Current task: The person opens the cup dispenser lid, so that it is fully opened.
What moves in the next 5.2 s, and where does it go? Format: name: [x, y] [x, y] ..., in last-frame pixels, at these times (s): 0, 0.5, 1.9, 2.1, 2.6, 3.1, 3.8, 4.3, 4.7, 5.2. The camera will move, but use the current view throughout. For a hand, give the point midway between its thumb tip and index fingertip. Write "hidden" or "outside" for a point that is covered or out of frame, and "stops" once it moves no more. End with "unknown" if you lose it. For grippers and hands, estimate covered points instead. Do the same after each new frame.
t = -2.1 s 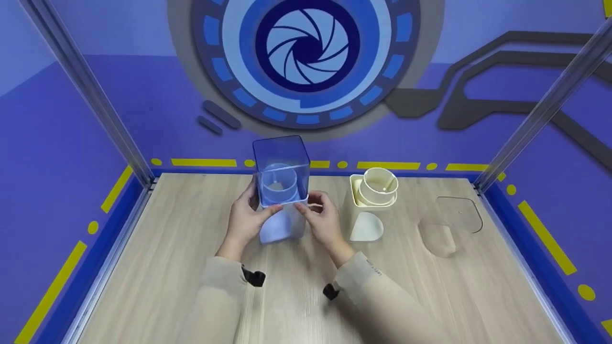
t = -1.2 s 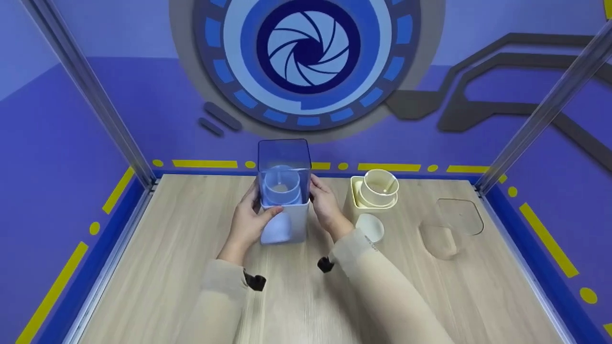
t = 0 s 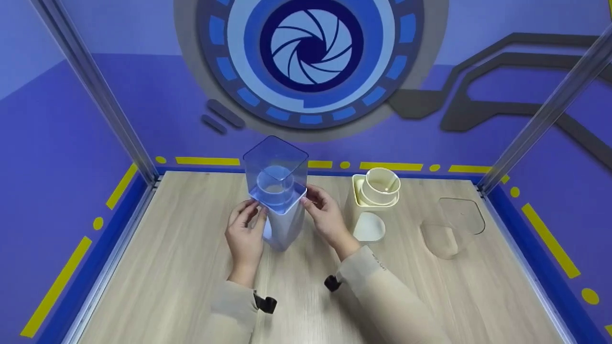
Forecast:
transparent blue dispenser lid: [275, 172] [274, 173] [282, 178] [281, 178] [281, 178] [284, 180] [288, 190] [289, 198] [286, 202] [286, 204]
light blue cup dispenser base: [278, 212] [278, 214] [283, 216] [283, 217] [282, 217] [283, 219] [290, 224] [292, 232] [289, 237] [288, 241]
left hand: [267, 209] [276, 213] [268, 210] [275, 216] [283, 217] [284, 216] [283, 217] [285, 221] [285, 225] [283, 228]
right hand: [306, 196] [304, 199] [315, 213] [322, 199] [310, 188] [314, 195] [318, 216] [314, 231] [310, 237] [316, 202]

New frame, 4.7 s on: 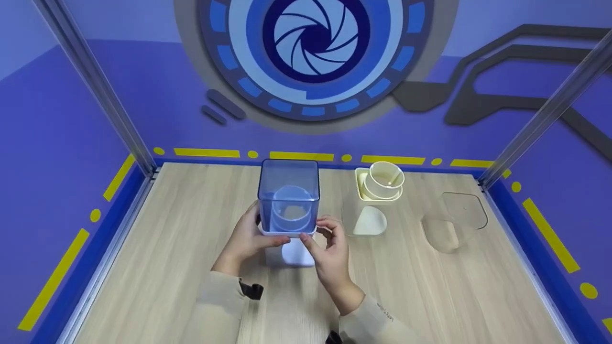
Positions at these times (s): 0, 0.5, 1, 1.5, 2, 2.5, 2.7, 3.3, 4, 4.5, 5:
transparent blue dispenser lid: [289, 196] [289, 198] [288, 197] [289, 198] [291, 198] [288, 197] [289, 198] [287, 199] [292, 192] [305, 170] [310, 151]
right hand: [313, 231] [320, 195] [304, 189] [302, 191] [305, 188] [304, 189] [304, 191] [306, 200] [311, 187] [324, 167] [328, 157]

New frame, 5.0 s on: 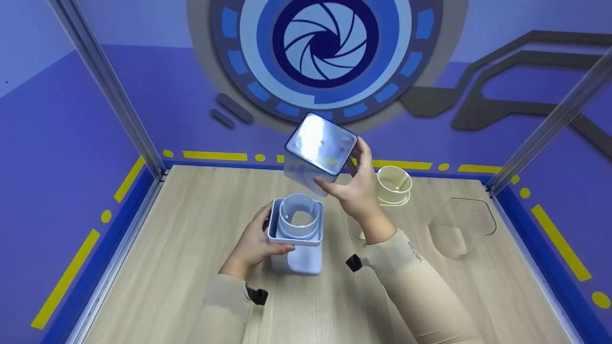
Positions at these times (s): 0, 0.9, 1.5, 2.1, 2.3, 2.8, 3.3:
transparent blue dispenser lid: [318, 155] [319, 166] [314, 178] [312, 183] stops
right hand: [336, 161] [334, 173] [329, 185] [330, 192] [334, 188] [330, 190] [328, 195]

